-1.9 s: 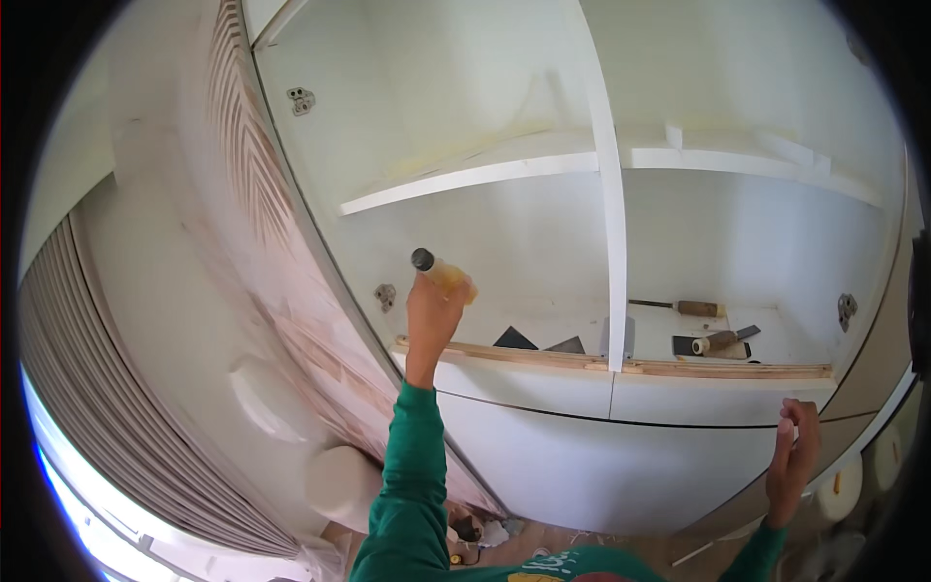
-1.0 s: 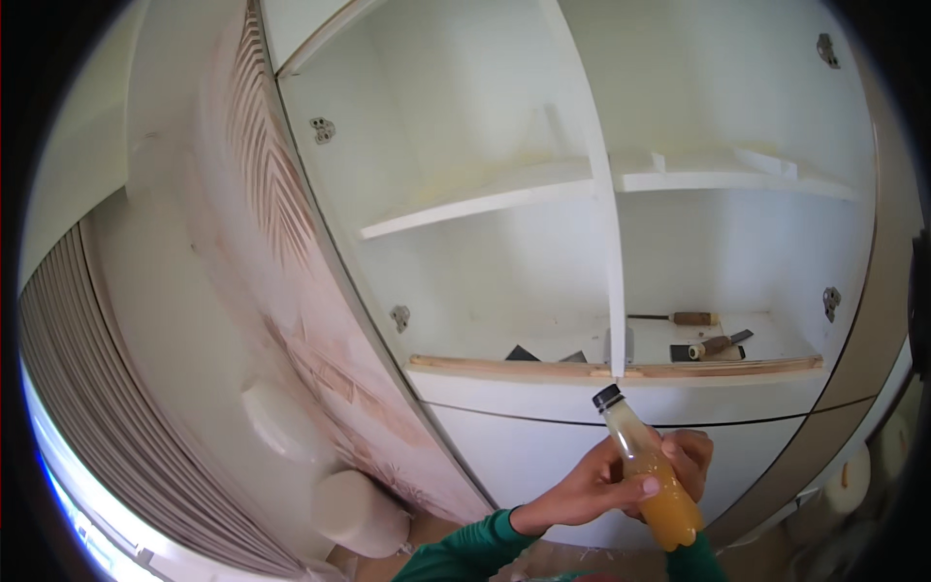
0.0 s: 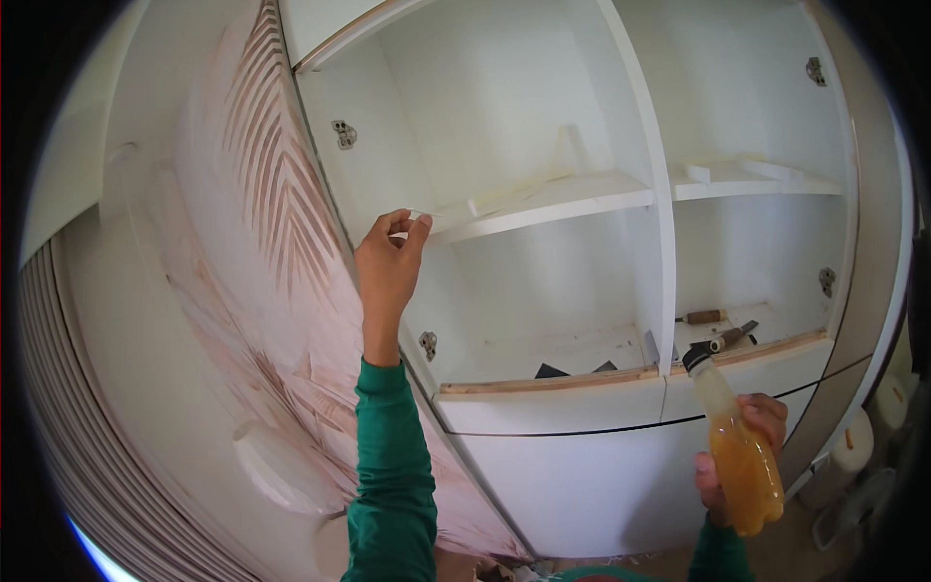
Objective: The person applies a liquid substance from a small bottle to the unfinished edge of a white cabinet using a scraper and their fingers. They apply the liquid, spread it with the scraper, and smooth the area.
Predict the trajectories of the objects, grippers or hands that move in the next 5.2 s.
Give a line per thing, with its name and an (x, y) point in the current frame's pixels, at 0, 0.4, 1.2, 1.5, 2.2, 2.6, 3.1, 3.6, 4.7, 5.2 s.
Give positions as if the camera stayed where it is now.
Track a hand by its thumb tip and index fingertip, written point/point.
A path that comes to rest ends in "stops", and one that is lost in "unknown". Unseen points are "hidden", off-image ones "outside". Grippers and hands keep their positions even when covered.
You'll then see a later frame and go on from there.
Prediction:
plastic bottle of yellow glue with black cap: (736, 445) (743, 429) (749, 418) (747, 421) (702, 399) (657, 379) (543, 314) (474, 309) (610, 346) (578, 363)
long white edge banding strip: (502, 196) (502, 195) (518, 190) (515, 195) (493, 217) (426, 233) (490, 211) stops
left hand: (428, 217)/(404, 217) (428, 204)/(409, 207) (427, 227)/(413, 213) (424, 247)/(410, 229) (383, 215)/(381, 227) (380, 236)/(374, 244) (429, 419)/(425, 412) (452, 466)/(452, 456) (454, 396)/(459, 384) (505, 411)/(489, 376)
right hand: (687, 463)/(748, 411) (701, 448)/(753, 396) (717, 440)/(755, 385) (713, 447)/(753, 387) (668, 414)/(691, 373) (622, 392)/(636, 372) (510, 338)/(520, 333) (448, 331)/(466, 322) (570, 354)/(581, 344) (538, 378)/(551, 372)

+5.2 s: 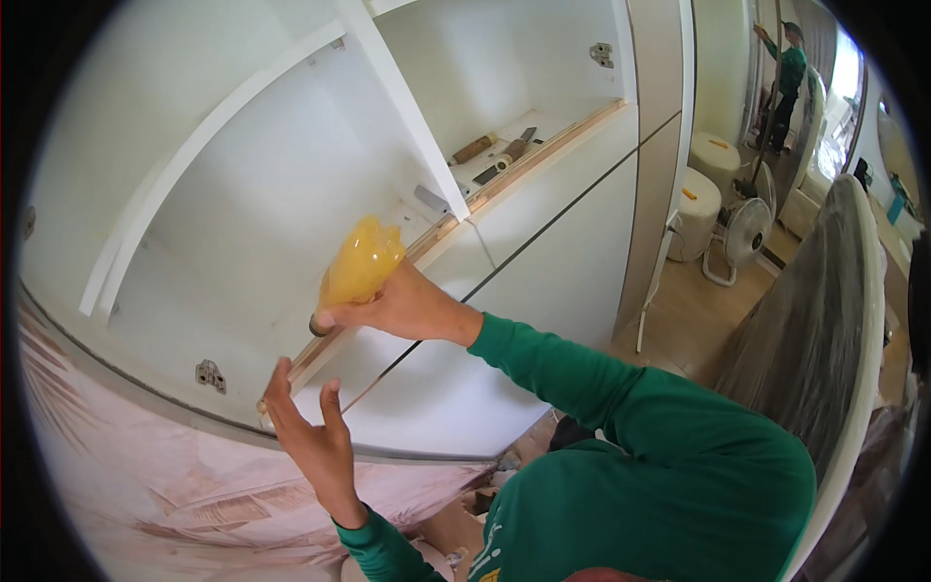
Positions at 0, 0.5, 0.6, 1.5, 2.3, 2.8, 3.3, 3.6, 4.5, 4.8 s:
plastic bottle of yellow glue with black cap: (356, 272) (309, 405) (320, 429) (339, 362) (318, 406) (292, 375) (252, 332) (257, 317) (409, 484) (430, 502)
left hand: (328, 382)/(283, 360) (325, 382)/(276, 360) (323, 394)/(277, 379) (349, 424)/(307, 428) (373, 461)/(348, 461) (395, 471)/(371, 472) (402, 496)/(376, 498) (400, 495)/(372, 495) (423, 506)/(403, 459) (457, 525)/(421, 477)
right hand: (326, 321)/(336, 305) (309, 400)/(284, 371) (318, 419)/(282, 390) (309, 382)/(277, 363) (300, 411)/(268, 403) (286, 394)/(260, 393) (264, 373)/(251, 350) (271, 365)/(262, 344) (380, 345)/(361, 342) (283, 395)/(277, 384)

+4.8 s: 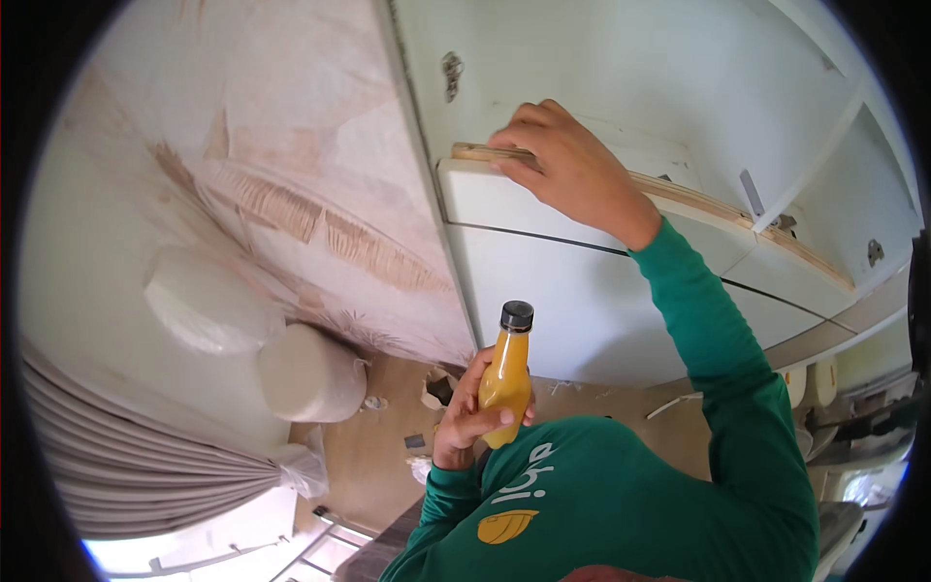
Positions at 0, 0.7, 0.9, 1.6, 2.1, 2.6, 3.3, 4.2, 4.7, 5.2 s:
plastic bottle of yellow glue with black cap: (506, 378) (457, 391) (453, 391) (466, 388) (550, 307) (550, 68) (505, 85) (549, 79) stops
flat-bladed scraper knife with pale-ended wooden handle: (786, 223) (786, 223) (786, 223) (786, 223) (786, 223) (786, 223) (786, 223) (782, 236) (789, 250) (862, 304)
left hand: (510, 421)/(517, 350) (459, 429)/(460, 365) (455, 425)/(453, 364) (465, 423)/(464, 363) (543, 358)/(536, 281) (570, 74)/(552, 53) (522, 80)/(496, 59) (541, 104)/(502, 82) (532, 102)/(498, 87) (614, 172)/(613, 155)
right hand: (502, 163)/(502, 148) (482, 139)/(481, 136) (492, 144)/(485, 140) (489, 144)/(482, 138) (587, 117)/(589, 123) (740, 198)/(737, 191) (847, 237)/(844, 238) (780, 210)/(776, 234) (782, 226)/(782, 228) (870, 276)/(866, 255)

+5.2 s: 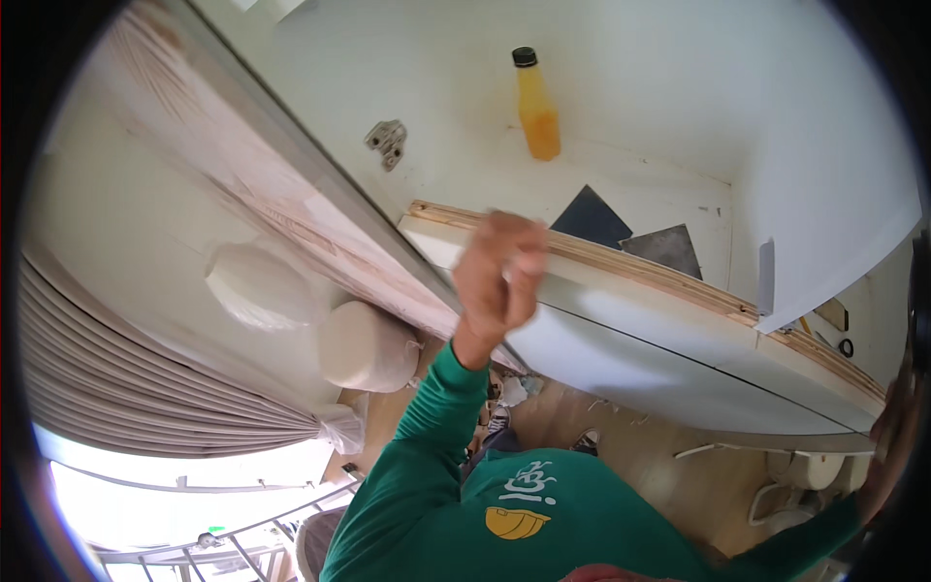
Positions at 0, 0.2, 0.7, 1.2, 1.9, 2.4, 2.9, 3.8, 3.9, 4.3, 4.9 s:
flat-bladed scraper knife with pale-ended wooden handle: (890, 429) (812, 484) (404, 322) (378, 298) (369, 292) (384, 295) (385, 297) (369, 287) (366, 284) (380, 297) (376, 295)
left hand: (535, 247)/(536, 227) (569, 375)/(565, 349) (419, 423)/(383, 363) (389, 385)/(370, 330) (375, 367)/(352, 310) (400, 353)/(373, 327) (401, 364)/(368, 328) (371, 328)/(351, 319) (361, 312)/(346, 309) (390, 336)/(368, 332) (388, 333)/(368, 333)

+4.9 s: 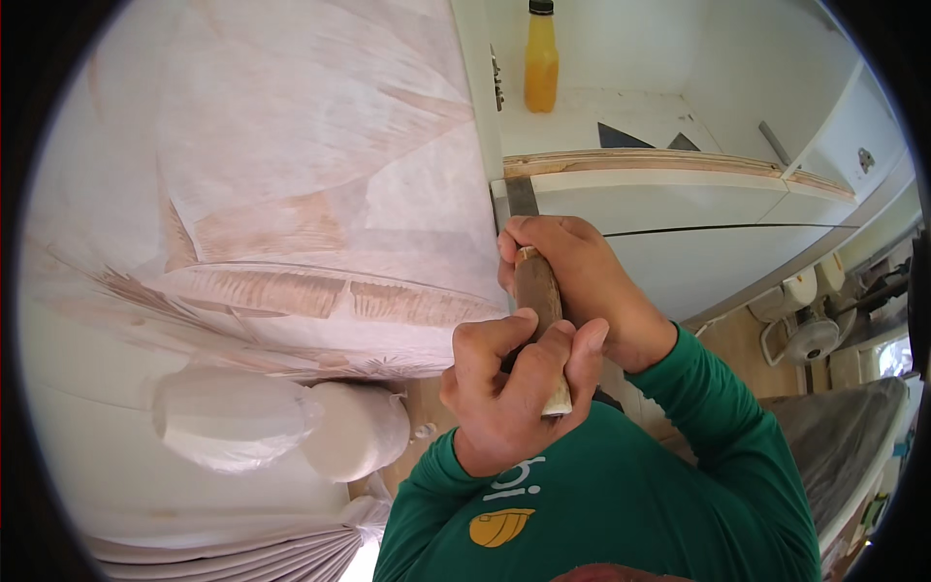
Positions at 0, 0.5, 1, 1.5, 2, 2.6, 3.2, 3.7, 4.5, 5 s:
flat-bladed scraper knife with pale-ended wooden handle: (535, 285) (518, 285) (493, 282) (485, 461) (434, 438) (425, 442) (483, 450) (482, 433) (506, 426) (541, 317)
left hand: (582, 323)/(561, 338) (552, 327)/(524, 355) (526, 326)/(490, 325) (539, 498)/(505, 497) (458, 434)/(442, 442) (445, 438)/(430, 443) (516, 457)/(491, 461) (518, 430)/(495, 436) (553, 449)/(520, 446) (592, 349)/(571, 357)
right hand: (518, 218)/(514, 263) (508, 224)/(503, 266) (506, 214)/(487, 254) (558, 185)/(557, 179) (551, 190)/(526, 164) (570, 174)/(530, 166) (570, 159)/(540, 157) (535, 168)/(530, 161) (565, 172)/(579, 161) (540, 243)/(514, 271)

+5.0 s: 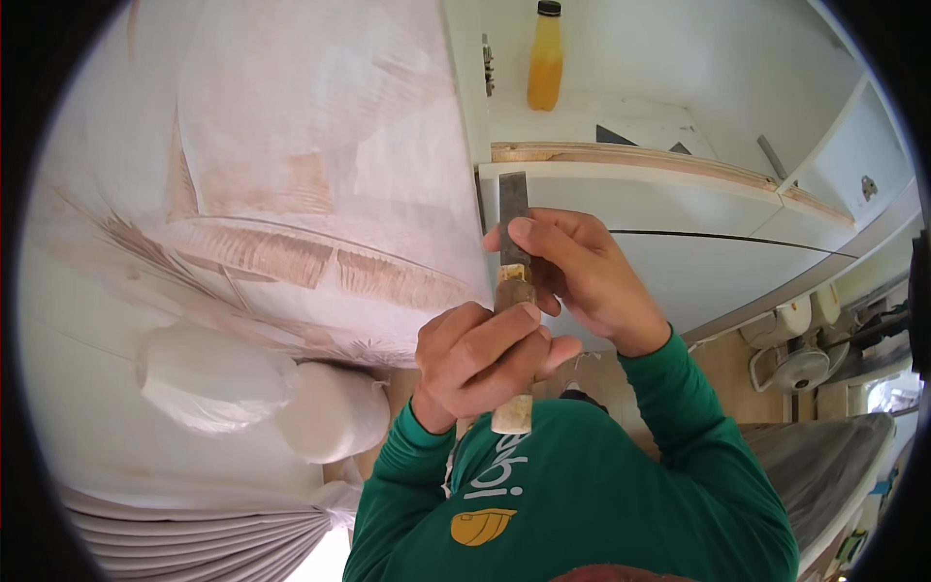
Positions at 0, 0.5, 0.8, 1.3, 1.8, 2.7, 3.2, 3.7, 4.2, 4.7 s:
flat-bladed scraper knife with pale-ended wooden handle: (514, 295) (494, 269) (493, 267) (483, 269) (503, 254) (487, 261) (561, 260) (743, 332) (759, 363) (777, 381)
left hand: (563, 334)/(539, 336) (534, 303)/(517, 297) (531, 309)/(514, 301) (533, 313)/(499, 307) (536, 316)/(529, 289) (529, 298)/(494, 273) (609, 329)/(578, 253) (596, 223)/(572, 143) (844, 227)/(836, 201) (846, 219)/(832, 212)
right hand: (518, 223)/(492, 251) (503, 202)/(481, 230) (502, 201)/(485, 236) (493, 196)/(486, 246) (516, 191)/(500, 225) (505, 197)/(487, 227) (590, 194)/(567, 218) (771, 300)/(756, 300) (777, 360)/(770, 358) (794, 375)/(786, 374)

